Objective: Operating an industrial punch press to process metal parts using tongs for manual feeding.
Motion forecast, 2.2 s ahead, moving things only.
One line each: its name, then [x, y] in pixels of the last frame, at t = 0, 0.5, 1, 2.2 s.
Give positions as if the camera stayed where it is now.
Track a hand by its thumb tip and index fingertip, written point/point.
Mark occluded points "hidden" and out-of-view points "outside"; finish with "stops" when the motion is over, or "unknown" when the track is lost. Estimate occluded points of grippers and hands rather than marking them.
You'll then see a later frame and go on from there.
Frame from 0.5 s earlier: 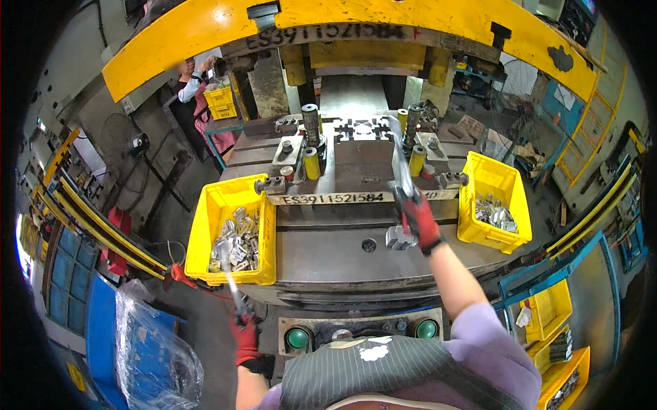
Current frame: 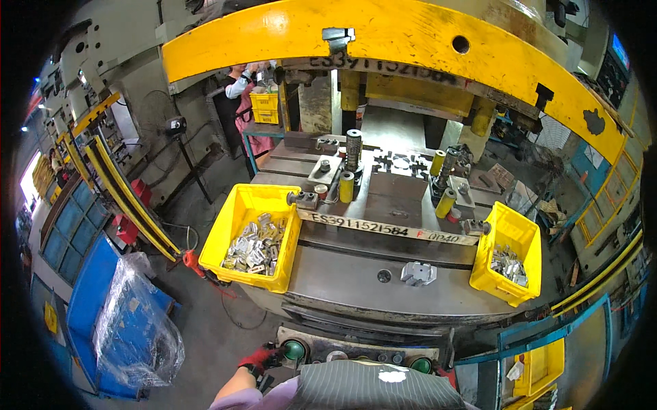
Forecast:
left hand: [278, 350]/[275, 349] [289, 351]/[279, 347] [291, 349]/[280, 343] [250, 320]/[247, 315]
right hand: [439, 363]/[446, 359] [435, 347]/[441, 344] [438, 345]/[445, 342] [447, 247]/[455, 229]

